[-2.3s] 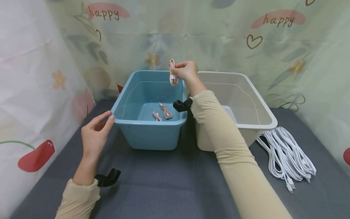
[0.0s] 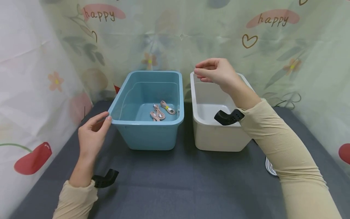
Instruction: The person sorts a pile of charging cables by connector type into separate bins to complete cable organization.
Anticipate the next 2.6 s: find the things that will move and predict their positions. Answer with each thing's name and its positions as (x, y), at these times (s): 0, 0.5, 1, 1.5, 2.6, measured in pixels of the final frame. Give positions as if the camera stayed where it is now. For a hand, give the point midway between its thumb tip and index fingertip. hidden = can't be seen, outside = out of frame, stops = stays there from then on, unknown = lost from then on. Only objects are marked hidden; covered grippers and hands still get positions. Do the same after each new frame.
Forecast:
left hand: (112, 115) (117, 109) (181, 111) (205, 114) (203, 116)
right hand: (195, 72) (227, 87) (264, 98) (283, 111) (291, 134)

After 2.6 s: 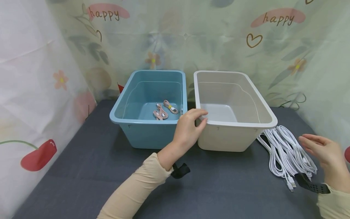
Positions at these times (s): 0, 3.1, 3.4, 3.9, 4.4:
coiled white charging cable: (297, 150) (297, 122) (296, 117) (294, 107) (287, 95)
right hand: (295, 135) (304, 125) (303, 120) (302, 109) (296, 98)

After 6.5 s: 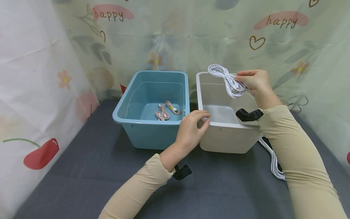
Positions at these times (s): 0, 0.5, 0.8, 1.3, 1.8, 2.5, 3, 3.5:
coiled white charging cable: (227, 79) (224, 85) (223, 90) (212, 114) stops
right hand: (232, 78) (228, 83) (226, 86) (222, 87) (229, 82) (253, 91) (266, 100) (287, 110)

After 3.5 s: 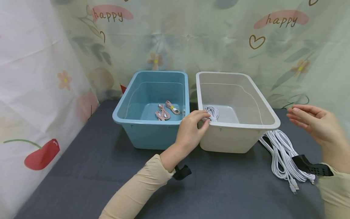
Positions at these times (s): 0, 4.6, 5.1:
coiled white charging cable: (292, 153) (299, 112) (296, 101)
right hand: (288, 110) (300, 116) unknown

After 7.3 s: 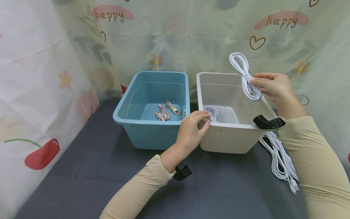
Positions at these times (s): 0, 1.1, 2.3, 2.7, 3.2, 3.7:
coiled white charging cable: (246, 77) (237, 83) (224, 113) stops
right hand: (247, 80) (239, 84) (241, 85) (255, 93) (270, 102) (286, 113)

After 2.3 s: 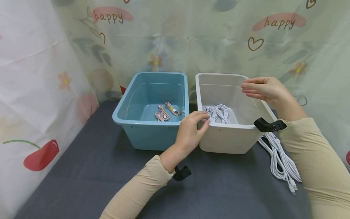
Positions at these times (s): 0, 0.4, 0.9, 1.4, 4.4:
right hand: (239, 86) (253, 93) (269, 103) (284, 113) unknown

